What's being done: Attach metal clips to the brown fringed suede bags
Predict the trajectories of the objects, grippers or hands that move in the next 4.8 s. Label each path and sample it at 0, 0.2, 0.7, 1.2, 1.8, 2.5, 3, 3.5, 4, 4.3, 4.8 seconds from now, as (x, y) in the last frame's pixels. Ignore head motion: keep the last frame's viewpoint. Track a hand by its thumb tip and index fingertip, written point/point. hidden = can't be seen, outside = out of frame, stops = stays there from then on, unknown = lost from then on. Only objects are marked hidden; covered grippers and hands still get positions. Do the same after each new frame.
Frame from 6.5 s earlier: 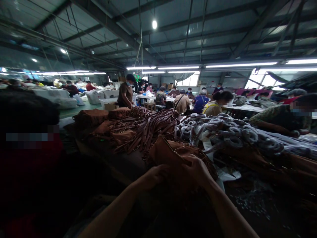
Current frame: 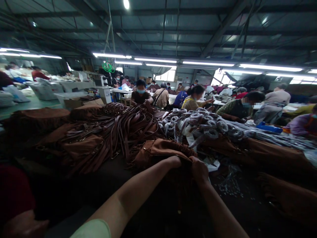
brown fringed suede bag: (171, 155) (171, 154) (172, 155) (170, 156) (171, 156) (170, 156) (171, 154) (170, 155) (172, 153) (176, 155) (181, 154)
bundle of clear plastic tag fasteners: (230, 182) (230, 182) (230, 182) (226, 182) (238, 185) (237, 188) stops
right hand: (192, 161)/(188, 159) (194, 160)/(190, 159) (199, 168)/(197, 163) (223, 178)/(225, 180) (233, 164)/(232, 163) (186, 168)/(186, 171) (187, 166)/(186, 169) (184, 161)/(185, 161) (187, 158)/(185, 159) (188, 158)/(185, 159) (188, 160)/(183, 162)

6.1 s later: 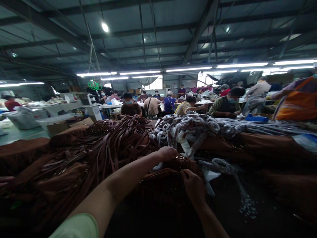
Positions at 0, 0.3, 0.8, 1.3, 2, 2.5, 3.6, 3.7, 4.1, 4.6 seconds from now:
brown fringed suede bag: (166, 175) (167, 176) (167, 177) (168, 177) (171, 177) (170, 177) (167, 178) (166, 178) (157, 180) (167, 182)
coiled gray-wrapped strap with clip: (158, 165) (158, 168) (154, 163) (154, 163) (154, 163) (154, 163) (151, 166) (152, 168) (149, 167) (169, 155)
left hand: (174, 157)/(177, 156) (179, 157)/(181, 158) (180, 167)/(182, 166) (182, 163)/(181, 164) (186, 163)/(185, 163) (186, 167)/(186, 167) (176, 162)/(175, 162) (166, 161)/(166, 158) (155, 160)/(157, 155) (157, 180)/(158, 170)
right hand: (183, 171)/(181, 172) (183, 169)/(181, 170) (182, 168)/(179, 170) (184, 169)/(185, 168) (189, 164)/(189, 161) (186, 163)/(186, 163) (183, 166)/(182, 165) (183, 166)/(182, 164) (175, 165)/(176, 156) (177, 165)/(179, 161)

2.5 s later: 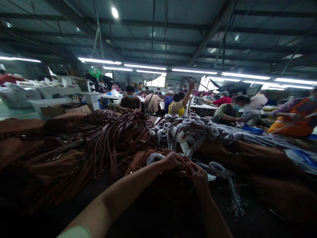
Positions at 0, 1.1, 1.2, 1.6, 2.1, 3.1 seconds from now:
brown fringed suede bag: (169, 175) (167, 175) (165, 176) (158, 176) (168, 179) (164, 170)
coiled gray-wrapped strap with clip: (156, 159) (154, 161) (155, 164) (154, 161) (178, 152) hidden
left hand: (187, 167)/(186, 167) (177, 161)/(176, 161) (167, 159)/(166, 156) (157, 157)/(159, 151) (158, 176)/(159, 167) (137, 168)/(137, 167)
right hand: (187, 163)/(186, 163) (184, 166)/(182, 165) (184, 166)/(182, 163) (177, 164)/(178, 155) (182, 164)/(183, 160) unknown

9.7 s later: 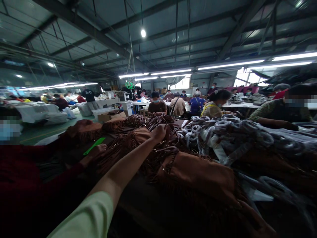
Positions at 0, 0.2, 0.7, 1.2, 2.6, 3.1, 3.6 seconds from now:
brown strap with metal clips: (167, 134) (177, 134) (260, 237) outside (270, 236) (268, 225) (252, 210)
left hand: (167, 127)/(167, 129) (178, 128)/(180, 129) outside outside/(259, 236) (257, 226)/(258, 214) (253, 217)/(244, 203) (249, 211)/(247, 211)

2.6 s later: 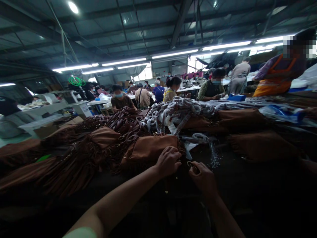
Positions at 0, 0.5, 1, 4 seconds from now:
brown strap with metal clips: (189, 165) (190, 160) (183, 156) hidden
left hand: (181, 163)/(181, 156) (183, 160)/(179, 154) (181, 157)/(181, 158) (123, 162)/(124, 160)
right hand: (193, 168)/(191, 163) (190, 161)/(189, 157) (186, 157)/(184, 153) unknown

